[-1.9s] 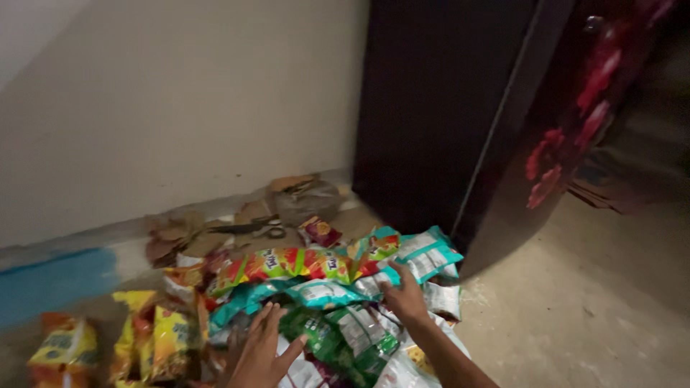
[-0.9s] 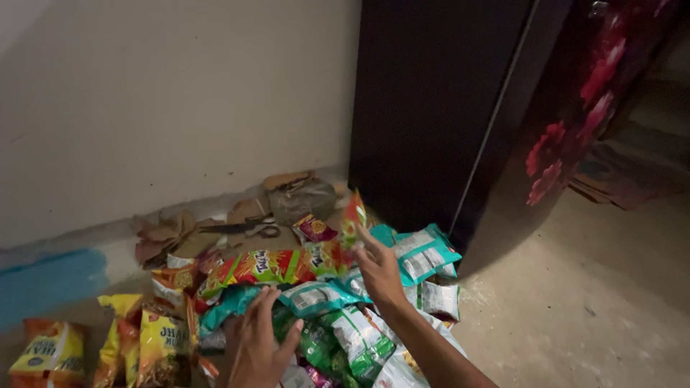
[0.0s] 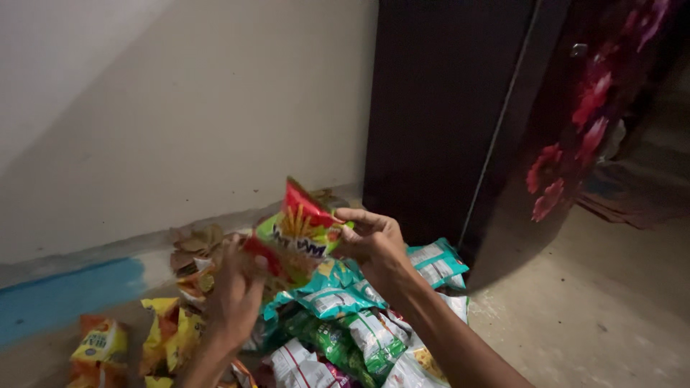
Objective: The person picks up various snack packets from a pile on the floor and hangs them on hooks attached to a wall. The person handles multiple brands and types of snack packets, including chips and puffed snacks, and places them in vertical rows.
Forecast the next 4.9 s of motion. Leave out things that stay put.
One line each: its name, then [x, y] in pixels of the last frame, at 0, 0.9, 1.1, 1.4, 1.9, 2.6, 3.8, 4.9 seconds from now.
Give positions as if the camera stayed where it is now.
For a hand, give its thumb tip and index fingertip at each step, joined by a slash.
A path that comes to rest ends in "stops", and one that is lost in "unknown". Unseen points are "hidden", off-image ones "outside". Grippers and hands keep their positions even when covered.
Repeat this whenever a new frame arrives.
red and green Taka-Tak snack strip: [289, 242] [277, 223] [281, 200] [294, 137] outside hidden hidden hidden
left hand: [266, 260]/[240, 236] [255, 174]/[253, 169] [276, 108]/[268, 110] outside outside unknown
right hand: [341, 230]/[336, 218] [305, 280]/[296, 249] [302, 200]/[292, 200] [327, 78]/[305, 95] outside unknown

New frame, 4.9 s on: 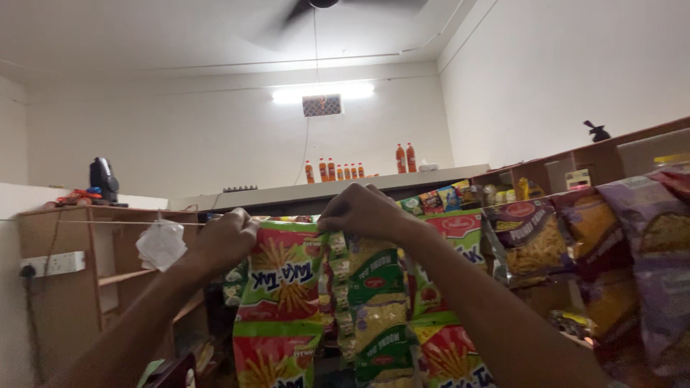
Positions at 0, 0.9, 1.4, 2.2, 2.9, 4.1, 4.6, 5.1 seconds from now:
red and green Taka-Tak snack strip: [282, 307] [305, 308] [326, 333] hidden hidden hidden hidden hidden
left hand: [253, 219]/[246, 226] [244, 238]/[233, 222] [144, 284]/[135, 271] unknown
right hand: [317, 227]/[320, 222] [320, 219]/[325, 213] [180, 257]/[181, 239] outside unknown

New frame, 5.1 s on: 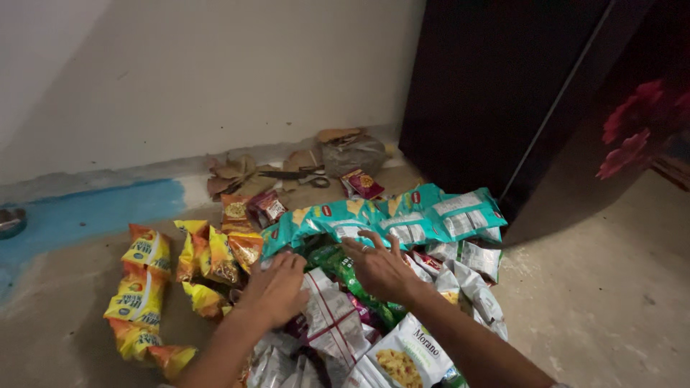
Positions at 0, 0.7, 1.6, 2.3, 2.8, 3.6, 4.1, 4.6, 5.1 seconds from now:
teal Aakash chips strip: [372, 223] [342, 219] [322, 170] outside outside hidden hidden hidden hidden
left hand: [305, 293]/[299, 265] [273, 225]/[277, 197] [260, 138]/[270, 142] outside outside unknown
right hand: [362, 266]/[345, 248] [231, 242]/[223, 197] [347, 187]/[347, 159] outside unknown

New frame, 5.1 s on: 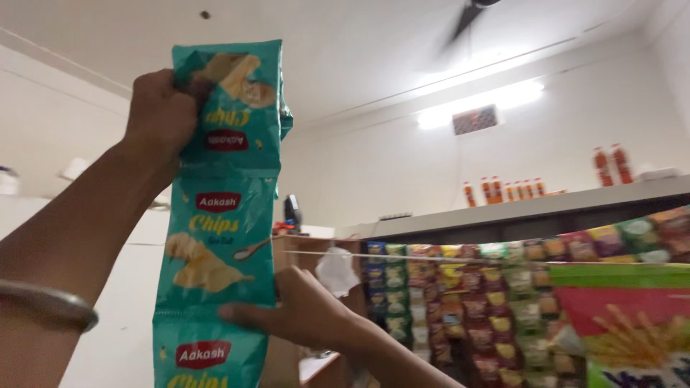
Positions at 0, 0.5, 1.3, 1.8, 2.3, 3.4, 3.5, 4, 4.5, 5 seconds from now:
teal Aakash chips strip: [221, 221] [338, 220] [417, 265] [443, 259] [432, 256] [467, 285] [472, 294] [474, 314] [471, 300] [409, 276]
left hand: [204, 79]/[216, 96] [323, 114]/[321, 122] [375, 196]/[384, 225] [406, 250]/[401, 296] [396, 190]/[402, 210] [438, 241]/[425, 244] [444, 249]/[429, 252] [459, 274]/[441, 279] [446, 226]/[438, 251] [374, 178]/[381, 189]
right hand: [230, 316]/[238, 303] [345, 295]/[343, 281] [408, 192]/[422, 219] [441, 158]/[449, 187] [482, 158]/[468, 201] [465, 270]/[461, 257] [466, 267]/[461, 260] [475, 275]/[479, 275] [464, 249]/[461, 242] [416, 226]/[407, 220]

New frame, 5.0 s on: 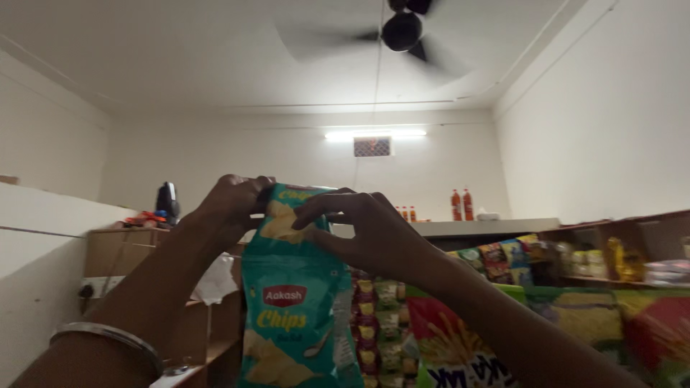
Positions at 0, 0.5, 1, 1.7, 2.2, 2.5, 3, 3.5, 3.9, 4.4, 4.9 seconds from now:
teal Aakash chips strip: [293, 291] [99, 276] outside outside [51, 316] [69, 309] [62, 272] [40, 262] outside outside outside
left hand: [270, 176]/[276, 190] [61, 113]/[82, 131] outside outside outside outside outside outside outside outside outside
right hand: [310, 236]/[300, 228] [179, 218]/[180, 226] [23, 253]/[31, 273] [27, 251]/[38, 226] [57, 245]/[54, 225] [66, 224]/[61, 214] [66, 180]/[71, 180] [63, 154]/[62, 147] [2, 208]/outside outside outside

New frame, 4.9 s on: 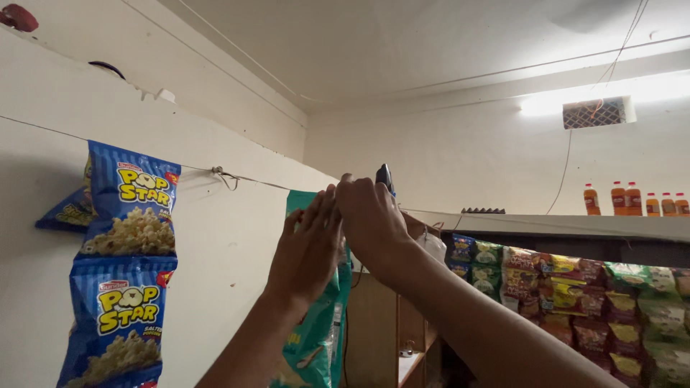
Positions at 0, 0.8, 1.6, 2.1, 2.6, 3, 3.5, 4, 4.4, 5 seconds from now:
teal Aakash chips strip: [315, 307] [245, 267] [233, 283] outside stops
left hand: [339, 235]/[342, 196] [239, 210]/[246, 170] [240, 241]/[215, 214] [197, 258]/[186, 214] outside/[59, 298] outside unknown
right hand: [349, 211]/[349, 191] [367, 235]/[356, 221] [356, 231]/[342, 196] [329, 261]/[328, 231] outside/[275, 353] outside unknown

